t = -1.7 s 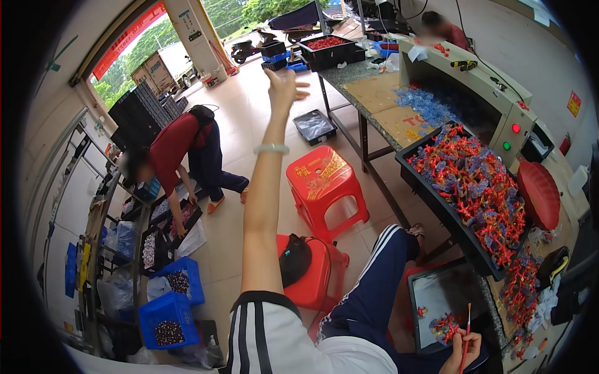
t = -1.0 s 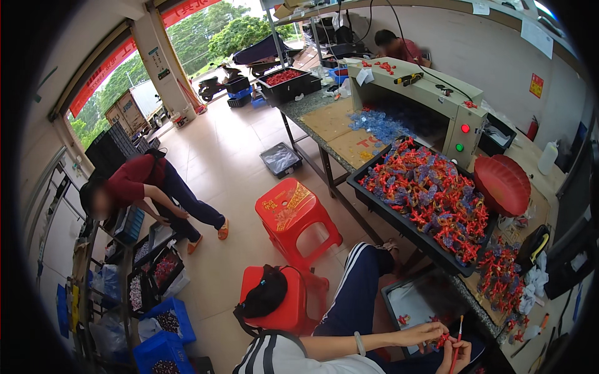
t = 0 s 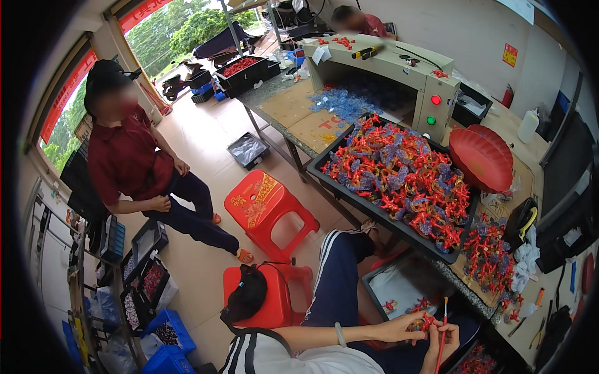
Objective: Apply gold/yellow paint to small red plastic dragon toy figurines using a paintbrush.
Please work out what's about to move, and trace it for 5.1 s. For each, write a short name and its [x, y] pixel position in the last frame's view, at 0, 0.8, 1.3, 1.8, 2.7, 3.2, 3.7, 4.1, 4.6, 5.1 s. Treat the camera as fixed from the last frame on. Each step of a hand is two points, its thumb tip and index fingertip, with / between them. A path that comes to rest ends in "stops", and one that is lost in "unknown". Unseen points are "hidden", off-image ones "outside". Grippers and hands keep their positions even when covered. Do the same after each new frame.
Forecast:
red-handled paintbrush: [442, 338] [445, 349] [441, 353] [442, 357] [472, 358] [465, 367] [446, 353] [448, 354] [450, 353] [453, 349]
left hand: [426, 334]/[436, 319] [429, 331]/[436, 322] [425, 313]/[427, 316] [430, 317]/[430, 320] [417, 325]/[421, 321] [416, 325]/[420, 319] [417, 336]/[431, 315] [415, 334]/[429, 315] [415, 338]/[430, 318] [430, 328]/[434, 328]
right hand: [434, 326]/[441, 328] [438, 331]/[446, 333] [436, 328]/[443, 335] [441, 332]/[444, 340] [453, 339]/[451, 334] [453, 334]/[451, 333] [437, 327]/[441, 335] [438, 327]/[445, 339] [435, 328]/[444, 341] [441, 329]/[449, 339]

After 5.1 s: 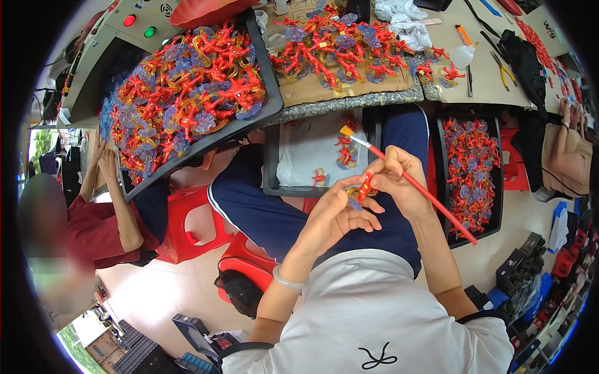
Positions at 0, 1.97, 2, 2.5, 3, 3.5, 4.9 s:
red-handled paintbrush: [412, 181] [424, 181] [424, 180] [428, 179] [426, 173] [414, 155] [417, 175]
red figurine with purple base: [361, 192] [315, 170] [311, 171] [112, 180] hidden hidden hidden
left hand: [350, 193]/[362, 178] [335, 190]/[312, 158] [328, 188]/[301, 157] [122, 171]/[103, 173] [114, 95]/[118, 96] [85, 151]/[84, 143] [323, 180]/[315, 163]
right hand: [368, 176]/[394, 174] [386, 158]/[402, 164] [387, 156]/[404, 163] [394, 151]/[405, 161] [396, 154]/[408, 163] [393, 144]/[408, 153] [416, 159]/[411, 178]

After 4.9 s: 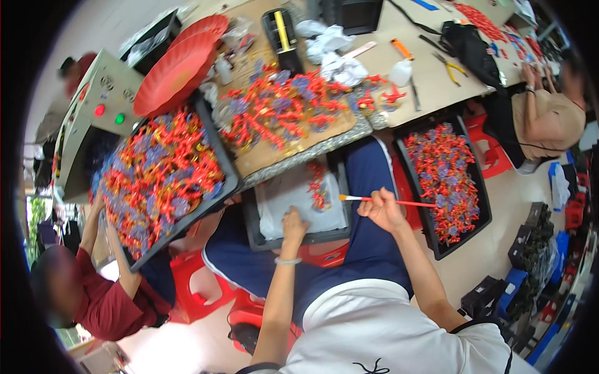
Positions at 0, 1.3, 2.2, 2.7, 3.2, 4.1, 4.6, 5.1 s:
red-handled paintbrush: [387, 201] [371, 217] [372, 216] [372, 239] [366, 240] [368, 232] [368, 231] [386, 251]
red figurine with purple base: hidden [329, 231] [326, 229] [315, 226] [319, 239] [330, 243] [328, 240] [312, 226]
left hand: [306, 224]/[296, 210] [321, 237]/[318, 217] [319, 238]/[307, 219] [311, 234]/[298, 217] [296, 228]/[319, 231] [310, 250]/[318, 220] [318, 261]/[314, 218] [303, 252]/[290, 215]
right hand: [384, 186]/[382, 206] [327, 218]/[344, 212] [324, 219]/[348, 211] [327, 231]/[353, 225] [331, 234]/[352, 229] [337, 233]/[361, 228] [336, 231]/[355, 228] [360, 270]/[339, 246]

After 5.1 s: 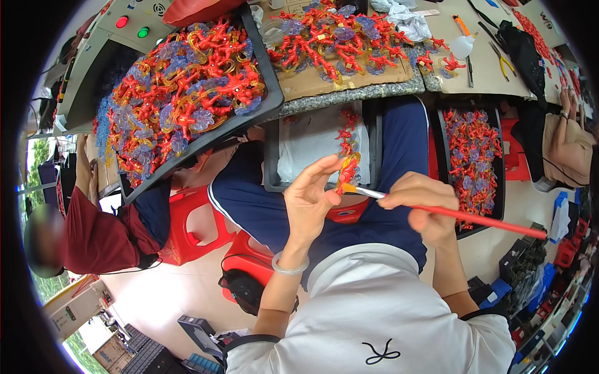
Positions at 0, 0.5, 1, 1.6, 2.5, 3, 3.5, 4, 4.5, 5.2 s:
red-handled paintbrush: [445, 211] [426, 196] [432, 213] [513, 205] [427, 198] [403, 186] [399, 202] [419, 199] [414, 205] [411, 194]
red figurine with purple base: [347, 173] [357, 188] [393, 196] hidden hidden hidden hidden hidden hidden hidden
red figurine with purple base: [289, 120] hidden hidden hidden hidden [333, 162] [354, 193] [372, 191] [360, 195] [359, 180]
left hand: [341, 198]/[328, 155] [335, 194]/[347, 156] [368, 190]/[373, 166] [323, 163]/[326, 160] [300, 129]/[299, 116] [327, 172]/[317, 160] [335, 184]/[347, 183] [332, 178]/[346, 180] [344, 184]/[351, 186] [364, 199]/[360, 174]
right hand: [418, 227]/[389, 196] [390, 191]/[389, 170] [392, 206]/[395, 183] [515, 177]/[518, 176] [405, 173]/[395, 174] [370, 167]/[368, 154] [361, 183]/[363, 174] [381, 175]/[386, 176] [375, 180]/[384, 183] [380, 168]/[381, 164]

